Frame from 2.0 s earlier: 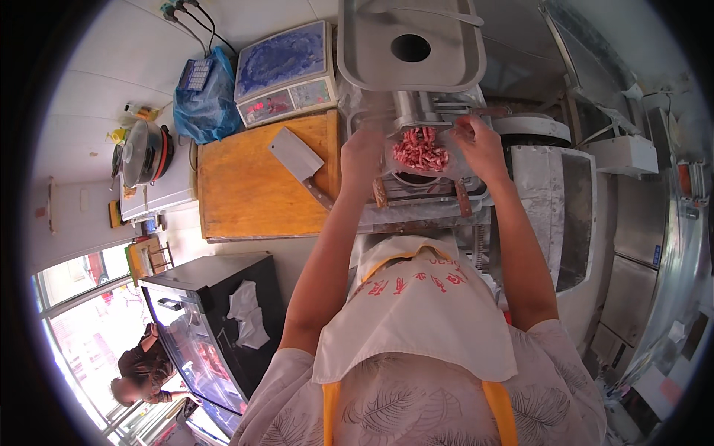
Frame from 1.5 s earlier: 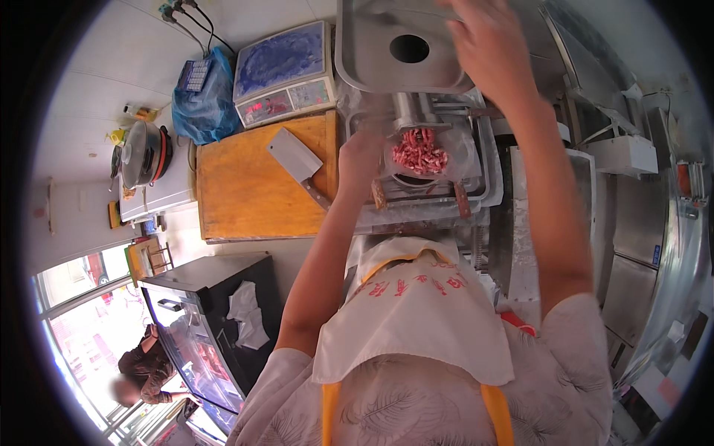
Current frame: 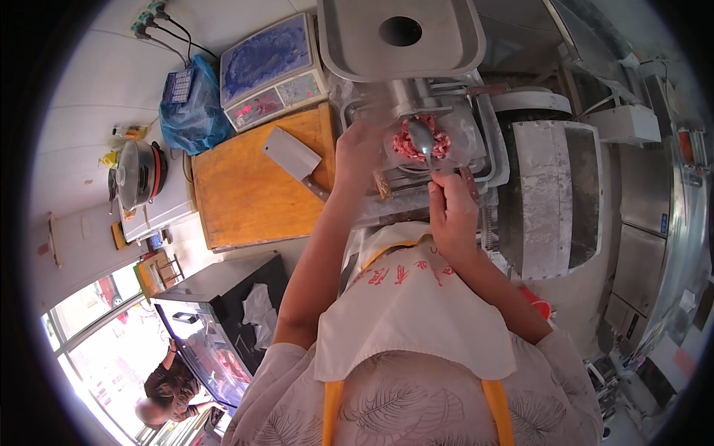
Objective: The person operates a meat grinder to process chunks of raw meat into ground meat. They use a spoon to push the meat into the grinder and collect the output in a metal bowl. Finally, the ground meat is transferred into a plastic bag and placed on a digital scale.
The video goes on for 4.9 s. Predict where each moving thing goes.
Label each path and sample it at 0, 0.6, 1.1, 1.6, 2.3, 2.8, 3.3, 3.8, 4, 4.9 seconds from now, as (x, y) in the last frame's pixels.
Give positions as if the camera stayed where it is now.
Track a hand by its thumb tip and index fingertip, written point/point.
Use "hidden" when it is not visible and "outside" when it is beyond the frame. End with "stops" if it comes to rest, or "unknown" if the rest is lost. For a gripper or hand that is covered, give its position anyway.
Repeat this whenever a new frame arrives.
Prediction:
metal spoon: (427, 156) (438, 160) (442, 149) (440, 154) (441, 172) (430, 94) (407, 1) hidden hidden hidden
left hand: (381, 131)/(382, 131) (380, 134)/(382, 133) (382, 131)/(383, 133) (383, 129)/(383, 133) (382, 132)/(382, 135) (381, 132)/(382, 134) (378, 138)/(374, 139) (378, 152)/(378, 153) (373, 154)/(376, 153) (369, 146)/(361, 148)
right hand: (434, 190)/(434, 176) (452, 190)/(450, 180) (460, 178)/(458, 169) (456, 178)/(455, 171) (454, 187)/(458, 180) (526, 163)/(518, 148) outside (455, 120)/(450, 121) (460, 122)/(458, 125) (437, 121)/(451, 122)

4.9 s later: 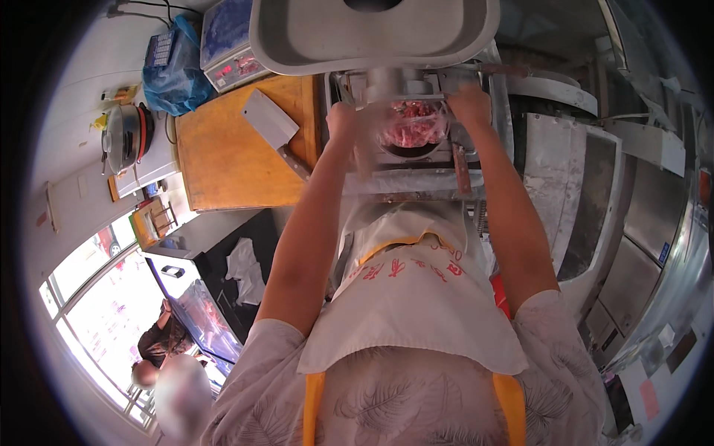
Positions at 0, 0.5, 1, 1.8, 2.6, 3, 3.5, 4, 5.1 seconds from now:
metal spoon: hidden hidden hidden hidden outside outside outside (451, 137) (408, 136)
round metal bowl: (412, 132) (412, 132) (412, 132) (415, 135) (418, 142) (394, 178) (241, 175) outside hidden
clear plastic bag: (409, 123) (414, 125) (414, 127) (416, 131) (420, 141) (396, 175) (250, 176) outside hidden
pile of coarsely ground meat: (412, 125) (415, 123) (417, 128) (420, 134) (423, 142) (400, 176) (243, 167) hidden outside
left hand: (360, 111)/(351, 113) (375, 147)/(377, 148) (398, 161)/(391, 162) (386, 158)/(388, 148) (379, 153)/(384, 138) (364, 206)/(371, 166) (181, 192)/(194, 188) unknown
right hand: (441, 93)/(457, 96) (461, 123)/(464, 117) (454, 130)/(458, 118) (462, 111)/(458, 105) (461, 124)/(461, 119) (453, 143)/(448, 144) outside (471, 159)/(471, 160) (423, 150)/(426, 154)

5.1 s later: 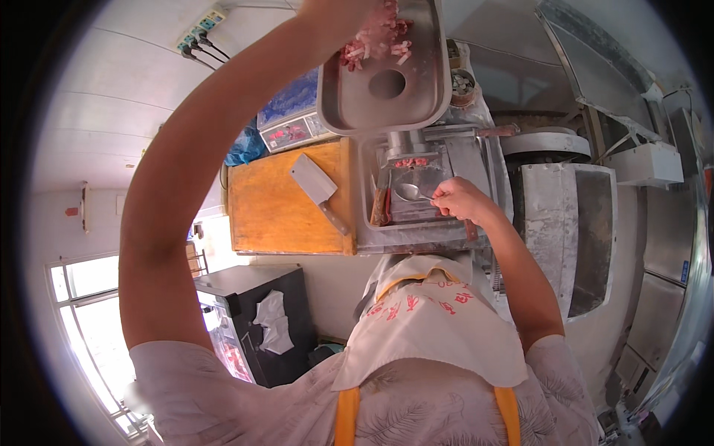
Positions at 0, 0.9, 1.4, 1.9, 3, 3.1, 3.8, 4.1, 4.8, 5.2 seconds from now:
metal spoon: (425, 197) (420, 201) (427, 196) (435, 195) (481, 193) (470, 194) (474, 189) (455, 190) (444, 192) (450, 191)
round metal bowl: hidden hidden hidden (238, 153) (417, 174) stops
clear plastic bag: hidden hidden hidden (243, 152) (422, 179) (418, 178) (422, 179) (422, 177) (416, 174) (417, 174)
left hand: (348, 0)/outside outside unknown
right hand: (433, 203)/(436, 206) (427, 208)/(430, 211) (435, 202)/(436, 205) (445, 202)/(447, 205) (477, 206)/(473, 208) (473, 206)/(471, 205) (477, 202)/(476, 193) (460, 204)/(458, 194) (444, 200)/(445, 201) (450, 200)/(452, 201)

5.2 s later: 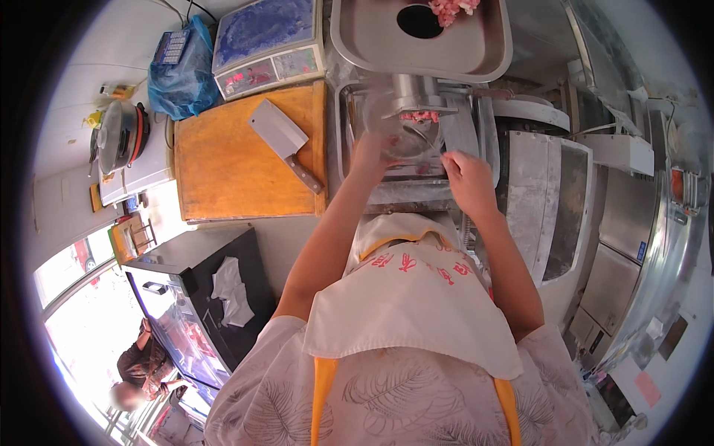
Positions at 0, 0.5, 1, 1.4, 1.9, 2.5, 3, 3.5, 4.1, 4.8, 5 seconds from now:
metal spoon: (433, 148) (519, 42) (463, 12) (449, 28) (457, 13) outside outside outside outside outside (459, 18)
round metal bowl: (404, 127) (413, 137) (421, 137) (421, 136) (424, 136) (424, 133) (420, 130) stops
clear plastic bag: (402, 128) (413, 140) (421, 139) (421, 139) (424, 139) (424, 136) (420, 132) stops
left hand: (383, 138)/(382, 142) (387, 148)/(386, 147) (395, 145)/(397, 146) (394, 146)/(399, 136) (397, 143)/(403, 128) (395, 141)/(398, 127) (393, 136)/(396, 128) (394, 138)/(397, 126) stops
right hand: (447, 161)/(447, 162) (564, 107)/(560, 87) (508, 38)/(504, 32) (484, 43)/(492, 47) (493, 30)/(504, 38) outside/(498, 4) (516, 7)/(515, 7) (507, 23)/(509, 25) outside (496, 0)/(499, 6) (500, 27)/(498, 28)

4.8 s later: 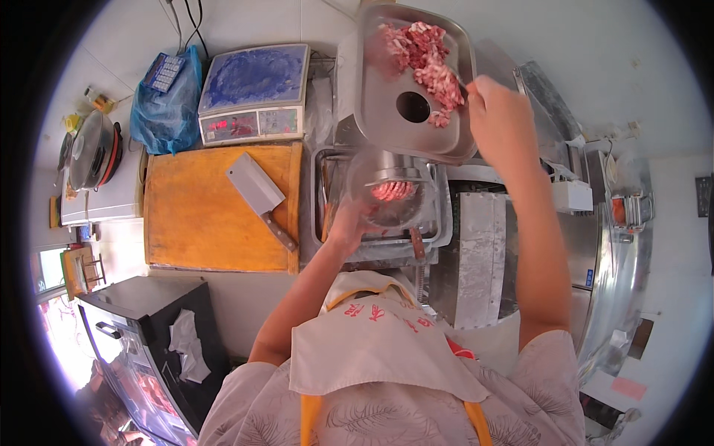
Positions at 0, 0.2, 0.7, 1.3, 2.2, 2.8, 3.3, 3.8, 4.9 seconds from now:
metal spoon: (460, 83) (452, 111) (477, 109) (462, 147) (449, 127) (444, 39) (455, 105) (415, 33) (445, 105)
right hand: (476, 94)/(477, 98) (481, 121)/(477, 121) (497, 134)/(496, 128) (487, 165)/(484, 156) (467, 147)/(462, 140) (455, 54)/(453, 49) (483, 123)/(478, 115) (429, 39)/(429, 36) (477, 117)/(469, 113)

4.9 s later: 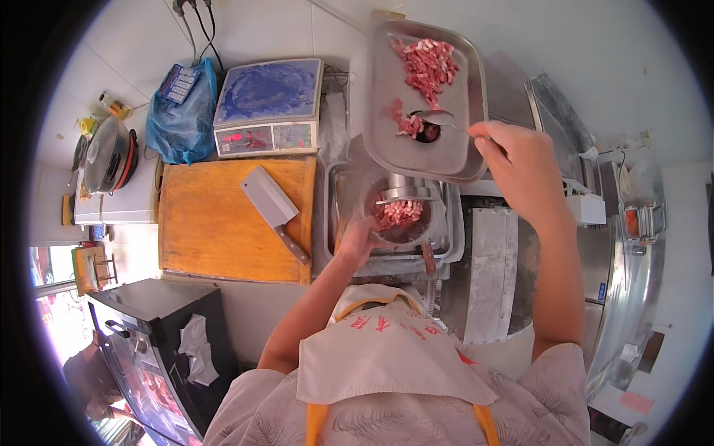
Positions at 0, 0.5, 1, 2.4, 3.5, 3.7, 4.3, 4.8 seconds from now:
metal spoon: (452, 125) (446, 134) (470, 159) (469, 110) (448, 129) (434, 111) (457, 128) (457, 115)
pile of coarsely ground meat: (427, 67) (427, 67) (427, 67) (428, 96) (423, 114) hidden hidden hidden
right hand: (483, 137)/(476, 132) (473, 150)/(468, 140) (497, 180)/(493, 169) (502, 127)/(495, 118) (474, 143)/(470, 140) (469, 132)/(462, 123) (485, 133)/(480, 126) (485, 135)/(480, 131)

